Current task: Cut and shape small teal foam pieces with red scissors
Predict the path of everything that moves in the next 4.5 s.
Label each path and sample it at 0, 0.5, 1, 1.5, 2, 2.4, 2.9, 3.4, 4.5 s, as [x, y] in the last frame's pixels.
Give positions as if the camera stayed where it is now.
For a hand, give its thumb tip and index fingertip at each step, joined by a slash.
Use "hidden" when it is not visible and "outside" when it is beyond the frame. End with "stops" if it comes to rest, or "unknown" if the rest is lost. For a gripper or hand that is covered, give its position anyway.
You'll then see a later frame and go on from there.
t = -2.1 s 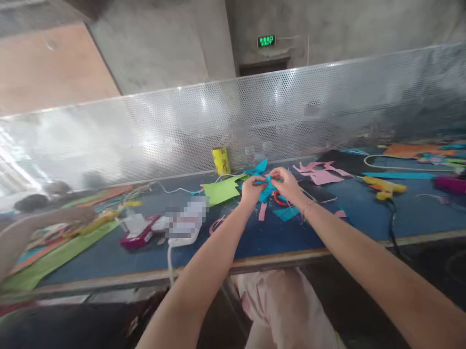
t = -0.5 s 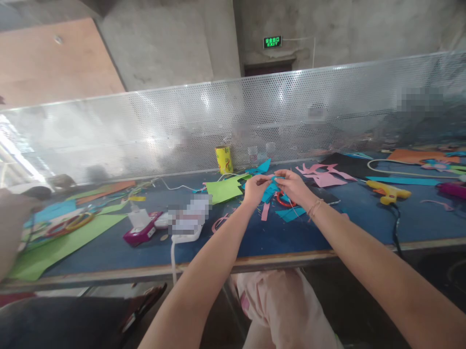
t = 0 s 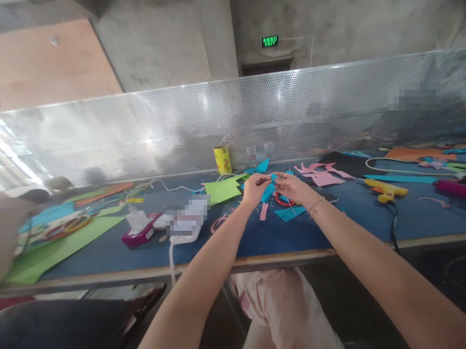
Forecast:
left hand: [271, 182]/[271, 180] [271, 182]/[272, 179] [272, 184]/[274, 181] [274, 185]/[279, 185] [274, 185]/[278, 184] [275, 186]/[279, 185] [269, 179]/[268, 179] stops
right hand: [274, 181]/[273, 175] [276, 181]/[275, 178] [275, 183]/[276, 180] [278, 185]/[278, 183] [277, 185]/[280, 180] [278, 185]/[280, 181] [274, 182]/[274, 180] [272, 181]/[273, 181] [271, 181]/[270, 180]

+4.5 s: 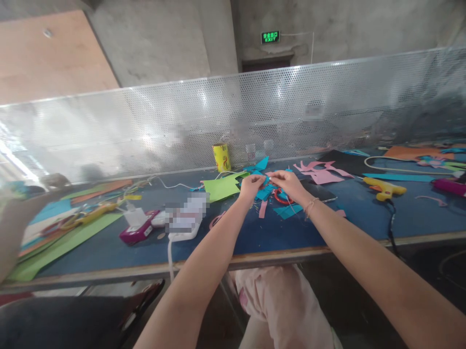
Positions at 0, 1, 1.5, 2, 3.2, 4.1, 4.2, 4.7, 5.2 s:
scissors with red and yellow handles: [282, 197] [282, 197] [282, 197] [282, 197] [282, 197] [282, 197] [282, 197] [282, 194] [280, 175]
small teal foam piece: [267, 177] [270, 177] [269, 180] [270, 179] [262, 184] [269, 192] [269, 192] [265, 187] [259, 178]
left hand: [267, 178]/[267, 179] [271, 182]/[268, 180] [272, 184]/[268, 184] [272, 182]/[270, 182] [266, 182]/[262, 181] [275, 192]/[269, 192] [274, 192]/[268, 192] [270, 185]/[264, 186] [262, 178]/[256, 178]
right hand: [270, 179]/[269, 178] [271, 179]/[272, 182] [270, 181]/[271, 182] [273, 178]/[273, 180] [282, 196]/[281, 194] [284, 191]/[285, 193] [289, 193]/[289, 195] [286, 202]/[287, 195] [284, 188]/[287, 167]

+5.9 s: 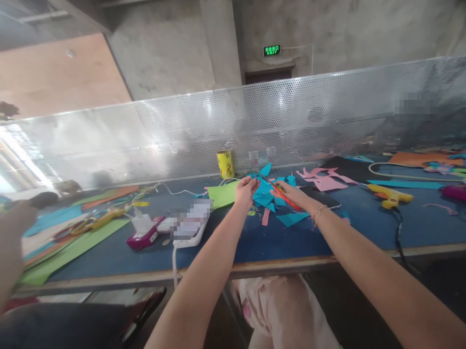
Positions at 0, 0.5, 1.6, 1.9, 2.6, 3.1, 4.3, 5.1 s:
scissors with red and yellow handles: [279, 192] [279, 193] [280, 193] [280, 193] [280, 194] [281, 195] [291, 204] [290, 203]
small teal foam piece: [257, 179] [259, 181] [260, 181] [260, 182] [262, 183] [263, 184] [271, 191] [273, 196]
left hand: [258, 179]/[254, 179] [260, 180]/[255, 180] [259, 181]/[256, 181] [261, 179]/[258, 181] [260, 182]/[259, 182] [262, 184]/[261, 183] [273, 193]/[270, 190] [273, 198]/[273, 198]
right hand: [271, 194]/[273, 190] [270, 195]/[271, 196] [272, 192]/[276, 200] [271, 192]/[277, 199] [270, 193]/[281, 199] [272, 190]/[277, 199] [273, 193]/[273, 194] [281, 189]/[280, 193]

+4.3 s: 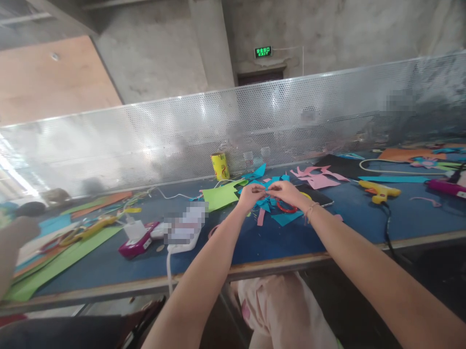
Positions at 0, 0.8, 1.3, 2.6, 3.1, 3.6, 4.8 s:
scissors with red and yellow handles: [284, 204] [283, 203] [303, 198] stops
small teal foam piece: [266, 191] [268, 196] [263, 188] [273, 200] [274, 195] [273, 193] [271, 189]
left hand: [267, 193]/[265, 190] [268, 198]/[268, 198] [265, 187]/[262, 190] [274, 204]/[273, 209] [276, 197]/[273, 200] [274, 194]/[270, 192] [273, 191]/[269, 187]
right hand: [267, 193]/[268, 194] [275, 189]/[275, 193] [269, 201]/[273, 205] unknown

